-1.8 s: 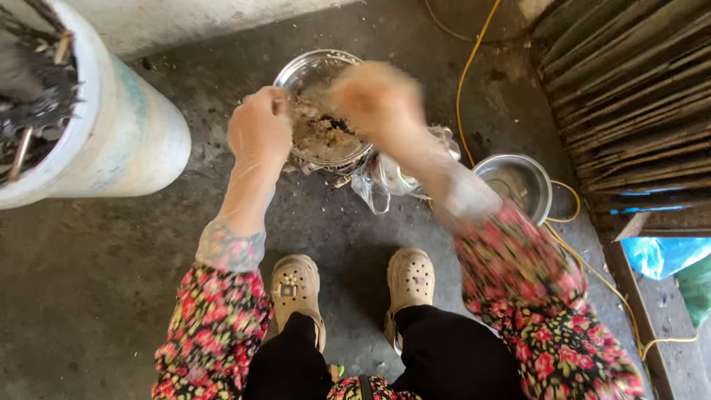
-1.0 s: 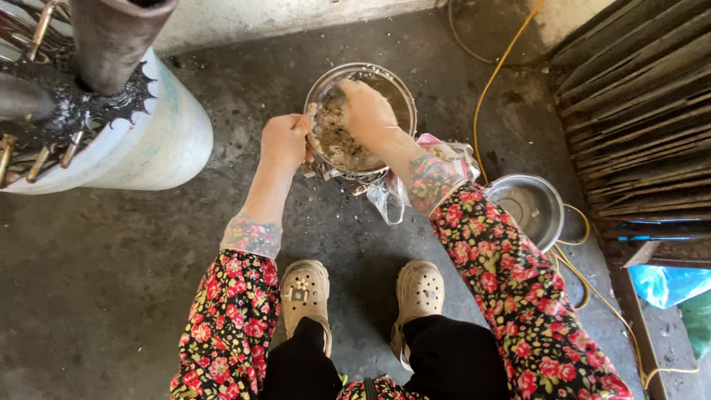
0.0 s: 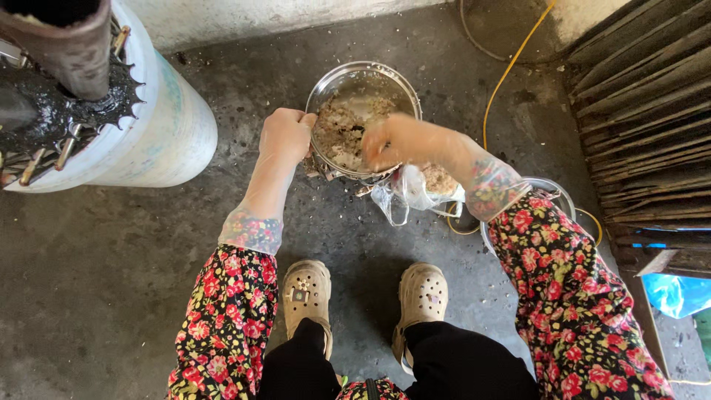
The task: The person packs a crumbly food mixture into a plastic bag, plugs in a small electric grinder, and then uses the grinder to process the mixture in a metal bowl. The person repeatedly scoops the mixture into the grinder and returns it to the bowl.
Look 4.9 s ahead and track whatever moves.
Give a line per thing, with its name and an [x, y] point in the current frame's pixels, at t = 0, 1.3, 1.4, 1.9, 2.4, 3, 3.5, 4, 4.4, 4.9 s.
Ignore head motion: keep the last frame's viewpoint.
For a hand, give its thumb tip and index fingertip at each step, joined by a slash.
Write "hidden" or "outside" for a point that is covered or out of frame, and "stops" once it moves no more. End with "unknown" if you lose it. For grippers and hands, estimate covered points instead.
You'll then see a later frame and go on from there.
crumbly food mixture: [347, 126] [347, 126] [347, 126] [341, 134] [340, 129] [341, 131] [339, 133] [382, 118] stops
right hand: [372, 162]/[367, 157] [394, 170]/[392, 168] [368, 173]/[369, 173] [368, 126]/[369, 123] [367, 140]/[354, 121] [360, 131]/[357, 121] [357, 126]/[343, 120] [321, 129]/[326, 134] [337, 110]/[340, 106] [343, 130]/[342, 122]

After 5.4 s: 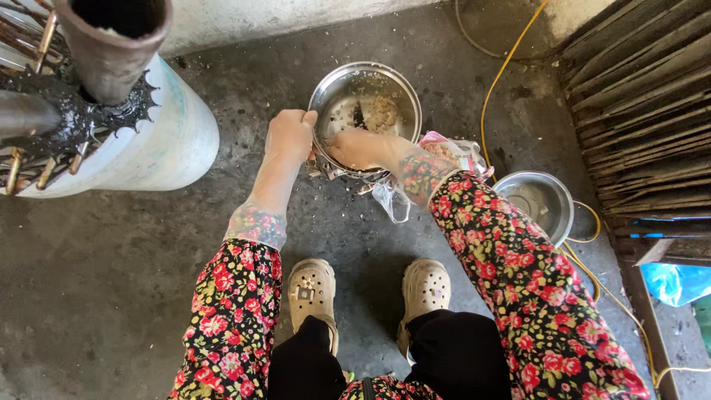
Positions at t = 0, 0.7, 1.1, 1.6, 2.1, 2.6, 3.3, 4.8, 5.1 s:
steel grinder bowl with black blade: [364, 118] [363, 119] [357, 119] [348, 116] [355, 118] [364, 116] [365, 116] [379, 172] [381, 173]
crumbly food mixture: [380, 114] [380, 114] [368, 119] [395, 177] stops
left hand: [312, 112]/[315, 131] [311, 113]/[314, 129] [308, 112]/[309, 129] [299, 108]/[302, 130] [304, 110]/[309, 128] [310, 110]/[313, 130] [311, 107]/[318, 131] [323, 153]/[333, 131] [326, 154]/[338, 131]
right hand: [333, 149]/[335, 154] [316, 121]/[321, 124] [364, 88]/[357, 99] [426, 141]/[422, 144] [441, 135]/[445, 135] [350, 118]/[350, 103] [342, 146]/[338, 143] [344, 206]/[337, 195] [352, 203]/[346, 194]

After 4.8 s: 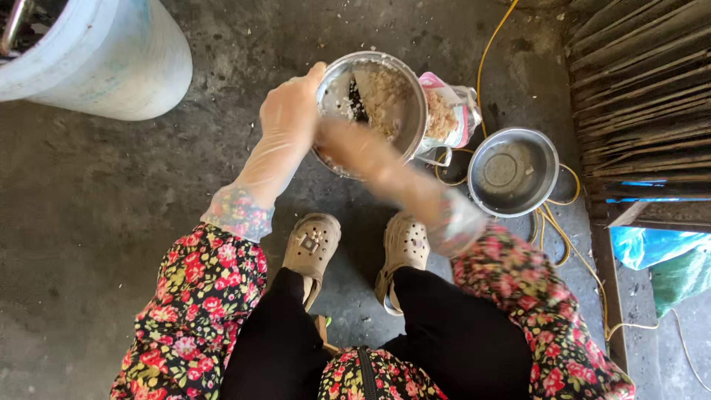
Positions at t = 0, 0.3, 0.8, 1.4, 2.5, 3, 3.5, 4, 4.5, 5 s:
steel grinder bowl with black blade: [369, 114] [371, 115] [364, 108] [363, 113] [378, 110] [386, 116] [382, 113] [376, 115] [363, 115] [359, 117]
left hand: [309, 88]/[321, 63] [313, 89]/[327, 63] [314, 74]/[319, 62] [317, 69]/[320, 66] [323, 85]/[331, 64] [336, 85]/[347, 67] [330, 87]/[340, 72] [330, 77]/[338, 61] [323, 71]/[326, 60] [319, 74]/[326, 62]
right hand: [329, 149]/[323, 138] [337, 148]/[332, 139] [336, 171]/[320, 156] [367, 124]/[345, 97] [360, 116]/[378, 107] [370, 103]/[373, 93] [351, 127]/[354, 105] [351, 107]/[351, 95] [327, 124]/[318, 113] [331, 150]/[326, 134]

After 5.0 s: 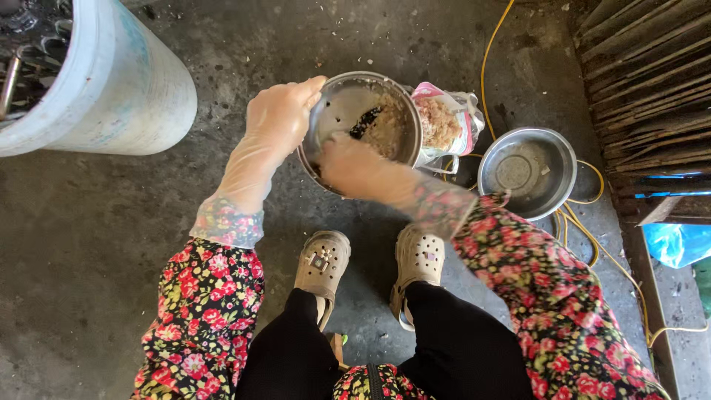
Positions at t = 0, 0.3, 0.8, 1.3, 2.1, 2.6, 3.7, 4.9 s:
steel grinder bowl with black blade: [359, 133] [367, 127] [371, 132] stops
crumbly food mixture: [384, 131] [384, 131] [365, 169] [350, 161] [357, 160] stops
left hand: [314, 95]/[321, 82] [320, 90]/[326, 79] [329, 95]/[334, 80] [323, 92]/[330, 76] [330, 92]/[334, 82] [330, 93]/[335, 78] stops
right hand: [333, 168]/[328, 152] [317, 164]/[314, 135] [360, 164]/[367, 166] [369, 137]/[372, 133] [380, 114]/[359, 100] [372, 121]/[376, 114] [362, 130]/[360, 124] [391, 137]/[390, 106]

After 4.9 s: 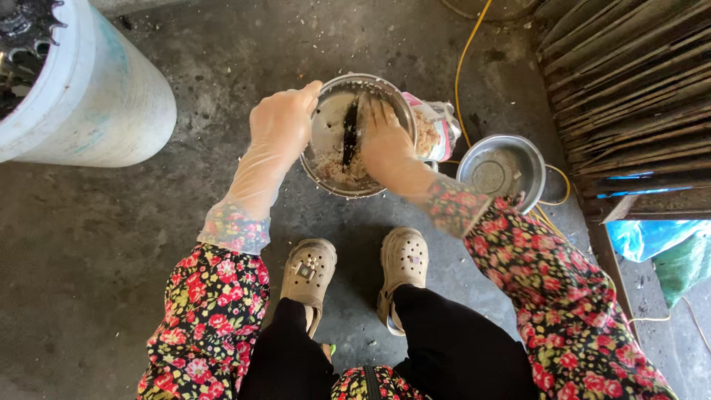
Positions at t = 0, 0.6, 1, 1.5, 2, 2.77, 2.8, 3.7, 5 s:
crumbly food mixture: [344, 171] [344, 171] [344, 171] [344, 171] [338, 163] [336, 166] [336, 166] [330, 165] [338, 169]
right hand: [373, 146]/[371, 116] [354, 144]/[345, 135] [360, 133]/[356, 127] [372, 153]/[373, 141] [371, 163]/[359, 153] [349, 145]/[343, 137] [347, 148]/[342, 141] [339, 157]/[311, 129] [359, 165]/[357, 164]

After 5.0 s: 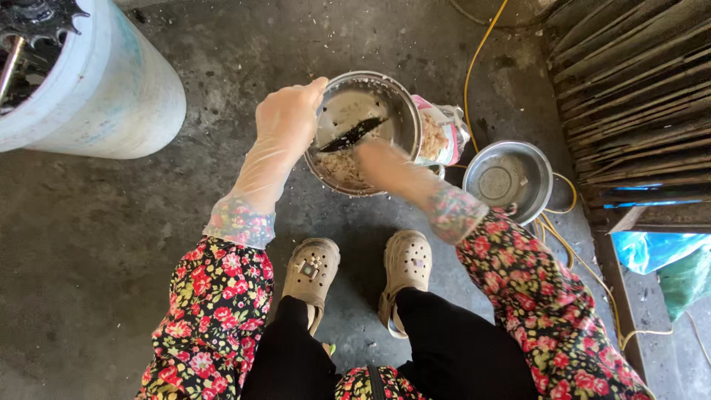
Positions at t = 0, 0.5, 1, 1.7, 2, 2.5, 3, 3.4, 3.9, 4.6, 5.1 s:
steel grinder bowl with black blade: [361, 133] [362, 132] [369, 144] [367, 141] [366, 140] [366, 135] [370, 135] [348, 123] [340, 125] [349, 121] [356, 126]
crumbly food mixture: [344, 168] [344, 168] [344, 168] [344, 168] [344, 168] [336, 172] [334, 145] [426, 119] [408, 133] [431, 133] [431, 133]
left hand: [317, 97]/[324, 83] [319, 97]/[323, 83] [323, 106]/[338, 90] [324, 104]/[330, 91] [323, 102]/[331, 88] [319, 101]/[324, 92] [324, 100]/[333, 94] [303, 88]/[305, 77] [289, 93]/[292, 77] [295, 95]/[302, 90] [308, 92]/[314, 92]
right hand: [365, 166]/[364, 164] [369, 211]/[385, 146] [385, 186]/[381, 182] [357, 188]/[360, 188] [360, 168]/[364, 160] [320, 155]/[319, 140] [327, 121]/[321, 120] [424, 89]/[430, 105] [409, 122]/[403, 112] [453, 103]/[454, 105] [358, 132]/[355, 123]

